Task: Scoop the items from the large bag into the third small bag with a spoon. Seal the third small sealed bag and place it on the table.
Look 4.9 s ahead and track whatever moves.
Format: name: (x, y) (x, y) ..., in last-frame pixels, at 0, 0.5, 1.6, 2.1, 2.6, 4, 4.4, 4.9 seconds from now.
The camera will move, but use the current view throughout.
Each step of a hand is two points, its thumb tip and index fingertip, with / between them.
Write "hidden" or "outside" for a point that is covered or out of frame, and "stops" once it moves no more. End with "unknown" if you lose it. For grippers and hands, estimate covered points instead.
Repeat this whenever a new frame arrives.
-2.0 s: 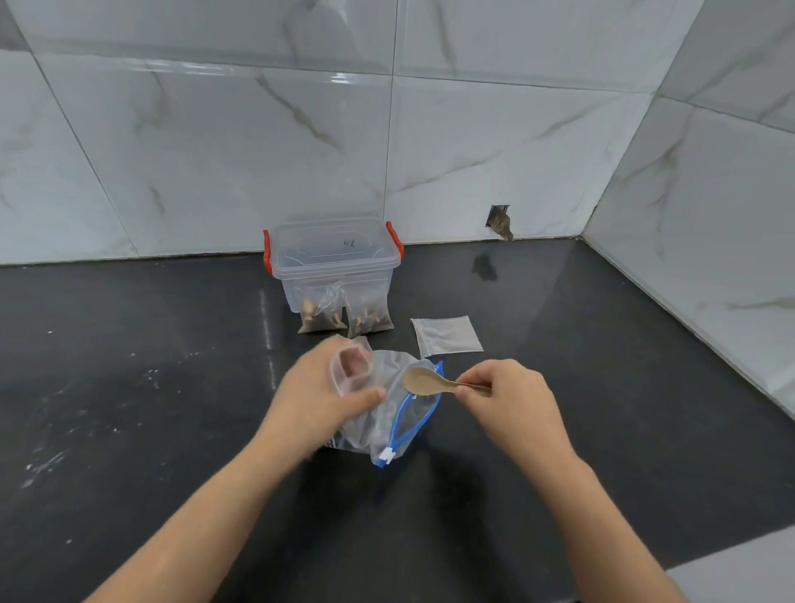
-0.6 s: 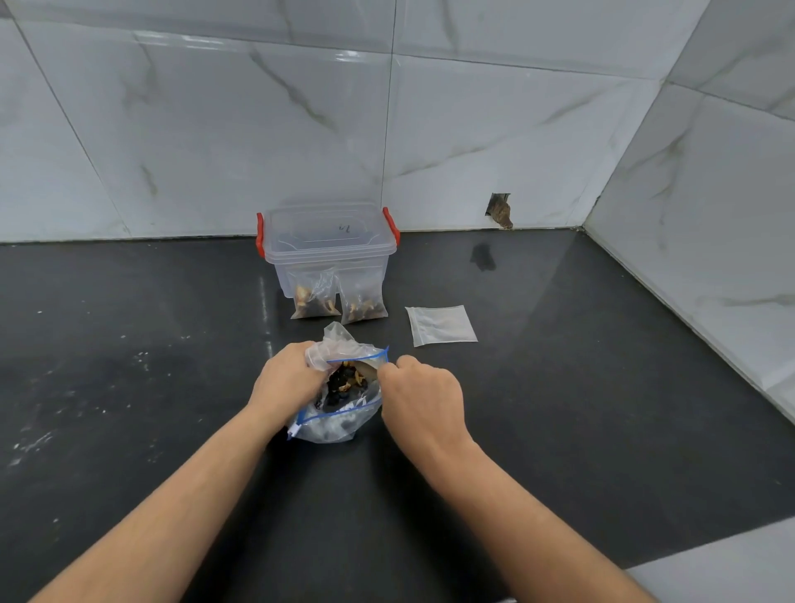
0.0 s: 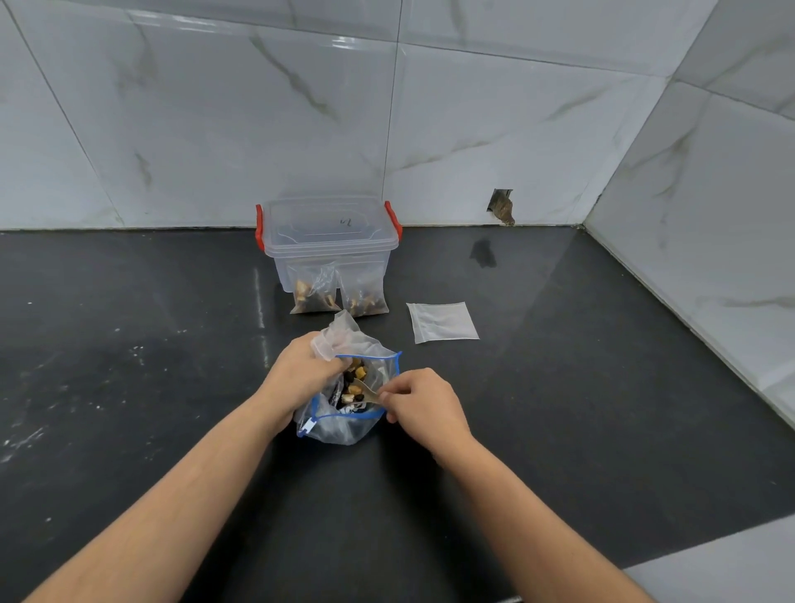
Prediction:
wooden spoon: (370, 393) (404, 381) (415, 340) (359, 335) (430, 398) (417, 411) stops
large bag with blue zipper: (345, 395) (363, 385) (386, 402) (371, 422) (374, 398) (368, 403) stops
small clear zip bag: (330, 342) (305, 346) (355, 351) (357, 344) (354, 322) (511, 309) (519, 310) (517, 318)
left hand: (350, 358)/(350, 351) (349, 356)/(316, 321) (395, 371)/(360, 325) (392, 359)/(364, 324) (410, 343)/(343, 297) (466, 272)/(474, 282) (472, 275)/(476, 272) (489, 279)/(490, 279)
right hand: (387, 393)/(374, 398) (423, 377)/(410, 388) (439, 331)/(426, 345) (384, 352)/(382, 354) (452, 403)/(447, 412) (510, 282)/(511, 268) (499, 282)/(508, 282) (488, 284)/(483, 287)

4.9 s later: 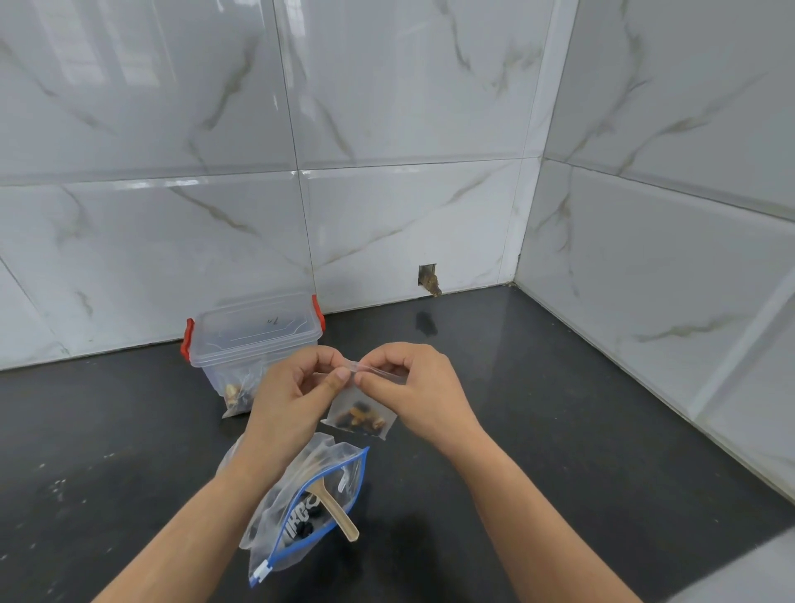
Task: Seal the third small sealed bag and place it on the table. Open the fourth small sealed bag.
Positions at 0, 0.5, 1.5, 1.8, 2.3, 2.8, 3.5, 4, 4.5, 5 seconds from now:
small clear zip bag: (361, 404) (360, 411) (326, 402) (308, 395) (291, 366) (231, 380) (234, 393) stops
small clear zip bag: (382, 403) (382, 403) (382, 403) (382, 403) (382, 403) (382, 403) (370, 402) (322, 402) (301, 406) (311, 387)
left hand: (350, 368)/(356, 367) (347, 372)/(351, 377) (309, 382)/(315, 383) (291, 377)/(297, 374) (276, 350)/(278, 353) (219, 375)/(216, 373) (246, 375)/(221, 357) (297, 401)/(307, 408) (329, 429)/(332, 424) (334, 434)/(324, 402)
right hand: (356, 371)/(352, 374) (350, 375)/(348, 381) (343, 379)/(340, 381) (338, 375)/(328, 369) (322, 343)/(314, 345) (256, 355)/(251, 360) (359, 418)/(365, 414) (336, 420)/(328, 414) (321, 422)/(313, 421) (330, 411)/(312, 409)

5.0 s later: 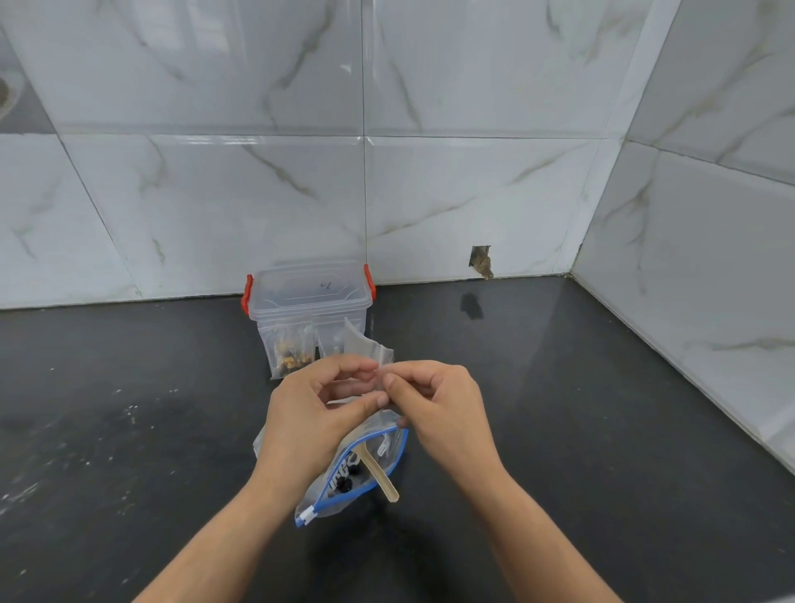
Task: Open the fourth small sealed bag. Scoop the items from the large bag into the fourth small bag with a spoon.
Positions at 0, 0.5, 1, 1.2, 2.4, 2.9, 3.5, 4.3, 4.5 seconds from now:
wooden spoon: (373, 466) (373, 466) (373, 466) (373, 466) (369, 412) (377, 420) (379, 436) (373, 439) (378, 432)
large bag with blue zipper: (348, 463) (348, 463) (348, 463) (348, 463) (333, 421) (356, 434) (346, 429) (356, 423) (356, 422)
small clear zip bag: (365, 351) (387, 372) (346, 331) (359, 355) (286, 386) (337, 398) (308, 393) (335, 383) (326, 381)
left hand: (388, 397)/(382, 365) (384, 393)/(389, 381) (364, 371)/(360, 379) (361, 385)/(359, 400) (303, 371)/(306, 372) (348, 404)/(347, 386) (336, 411)/(305, 393) (349, 387)/(337, 362) (337, 395)/(327, 369)
right hand: (385, 375)/(368, 370) (387, 382)/(382, 394) (363, 369)/(390, 347) (381, 365)/(380, 362) (396, 411)/(389, 413) (392, 448)/(397, 449) (392, 430)/(394, 443) (397, 439)/(384, 440) (404, 430)/(398, 433)

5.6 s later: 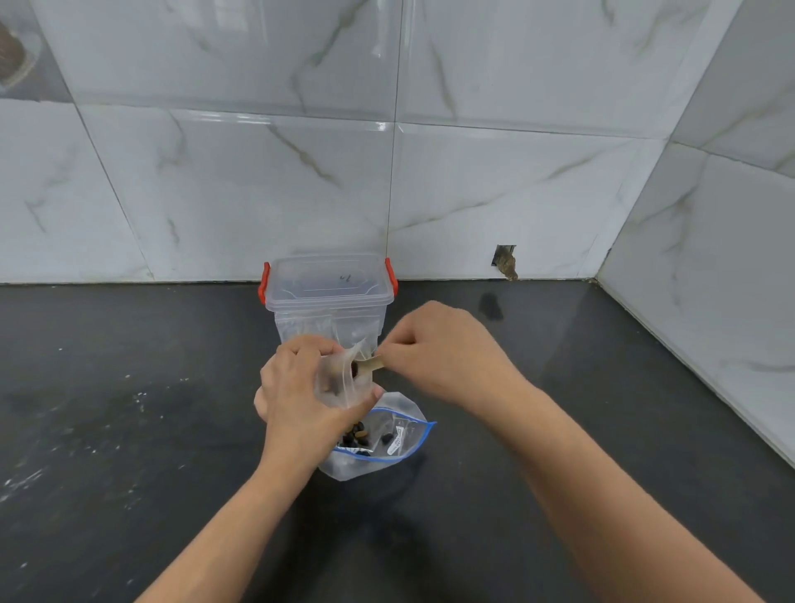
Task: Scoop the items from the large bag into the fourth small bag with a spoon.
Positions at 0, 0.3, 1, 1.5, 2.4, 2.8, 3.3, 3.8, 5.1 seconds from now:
wooden spoon: (370, 366) (344, 357) (376, 438) (350, 431) (360, 414) (347, 448) (364, 441) (339, 418) (358, 424)
large bag with blue zipper: (373, 436) (373, 436) (373, 436) (313, 436) (319, 416) (317, 423) (329, 410) (347, 404) (358, 402)
small clear zip bag: (342, 377) (333, 367) (236, 417) (268, 437) (268, 389) (275, 393) (271, 385) (293, 384) (306, 388)
left hand: (383, 393)/(347, 352) (366, 381)/(339, 345) (264, 412)/(236, 408) (301, 449)/(269, 445) (295, 419)/(284, 368) (289, 422)/(293, 372) (290, 412)/(298, 395) (316, 405)/(327, 374) (344, 406)/(324, 362)
right hand: (391, 348)/(401, 372) (368, 339)/(345, 342) (405, 427)/(385, 430) (370, 421)/(355, 420) (389, 452)/(386, 455) (374, 463)/(375, 470) (391, 453)/(377, 451) (369, 444)/(362, 445) (377, 425)/(365, 427)

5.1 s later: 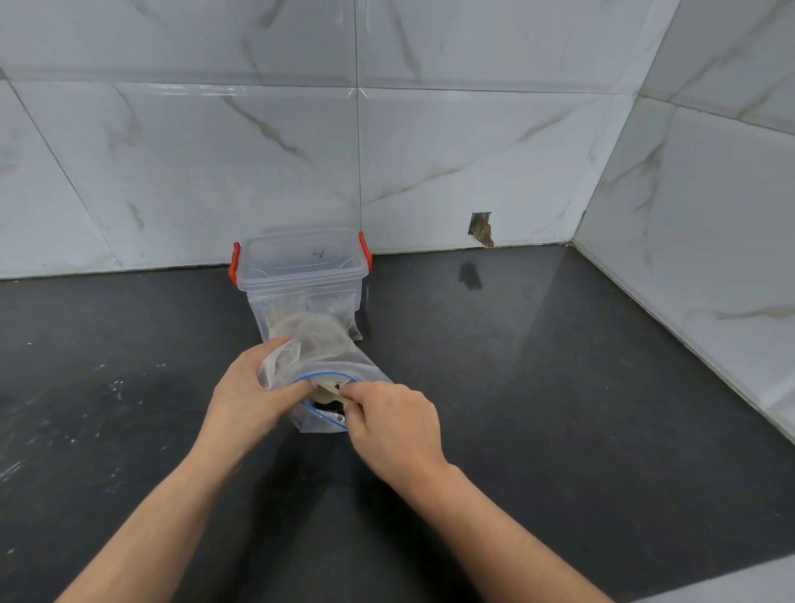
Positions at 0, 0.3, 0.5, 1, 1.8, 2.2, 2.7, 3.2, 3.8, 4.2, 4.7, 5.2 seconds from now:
wooden spoon: (333, 394) (344, 395) (350, 392) (343, 398) (359, 388) (350, 377) (340, 362) (346, 380) (339, 408) (358, 404) (371, 404) (384, 382)
large bag with blue zipper: (323, 369) (325, 375) (327, 374) (325, 370) (325, 363) (318, 365) (306, 366) (305, 367) (318, 368) (310, 370) stops
small clear zip bag: (280, 363) (248, 358) (240, 343) (244, 338) (225, 324) (267, 355) (257, 345) (261, 361) (282, 354) (268, 362) (260, 375) (278, 382)
left hand: (318, 377)/(296, 336) (282, 366)/(282, 351) (280, 349)/(266, 327) (276, 345)/(272, 325) (255, 327)/(251, 318) (325, 358)/(290, 330) (290, 346)/(287, 342) (318, 363)/(283, 341) (330, 361)/(312, 336) (320, 366)/(293, 342) (309, 378)/(270, 350) (313, 382)/(283, 358)
right hand: (351, 393)/(341, 397) (366, 392)/(346, 379) (367, 392)/(345, 382) (361, 398)/(328, 387) (373, 389)/(344, 366) (361, 379)/(340, 361) (368, 381)/(355, 372) (367, 400)/(360, 392) (356, 416)/(335, 419) (379, 398)/(364, 411) (400, 392)/(391, 408) (415, 367)/(397, 382)

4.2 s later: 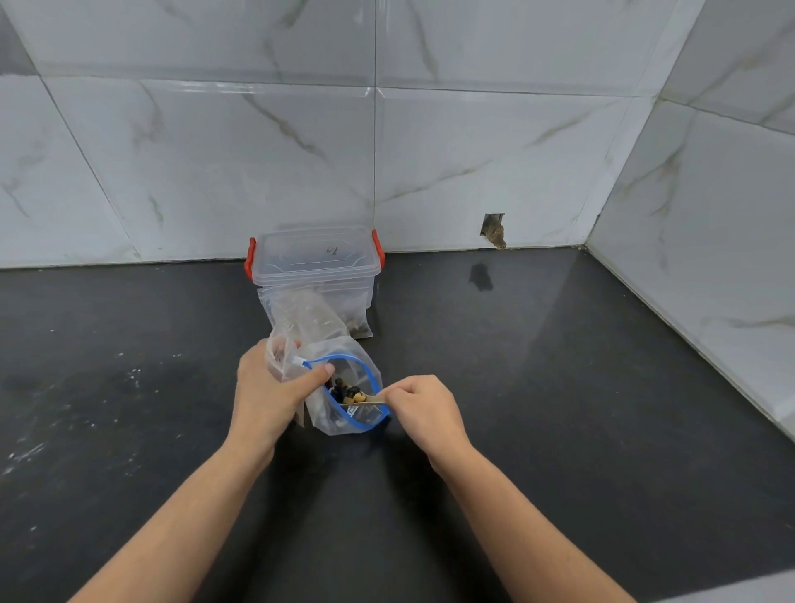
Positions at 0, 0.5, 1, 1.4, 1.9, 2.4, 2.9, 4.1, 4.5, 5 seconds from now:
wooden spoon: (369, 400) (382, 401) (396, 379) (367, 365) (359, 362) (373, 341) (342, 383) (356, 419) (353, 422) (380, 406)
small clear zip bag: (283, 356) (276, 369) (292, 376) (306, 373) (328, 375) (300, 374) (270, 362) (287, 362) (292, 355) (285, 365)
left hand: (334, 362)/(308, 337) (323, 373)/(285, 344) (327, 377)/(298, 352) (345, 380)/(305, 340) (358, 383)/(330, 347) (333, 381)/(299, 347) (303, 370)/(277, 348) (323, 366)/(303, 347) (330, 360)/(310, 346) (318, 374)/(311, 378)
right hand: (389, 395)/(375, 408) (411, 390)/(402, 406) (427, 365)/(409, 379) (401, 343)/(401, 363) (369, 354)/(361, 361) (393, 329)/(382, 334) (368, 411)/(359, 404) (375, 433)/(366, 426) (374, 434)/(355, 431) (413, 403)/(387, 403)

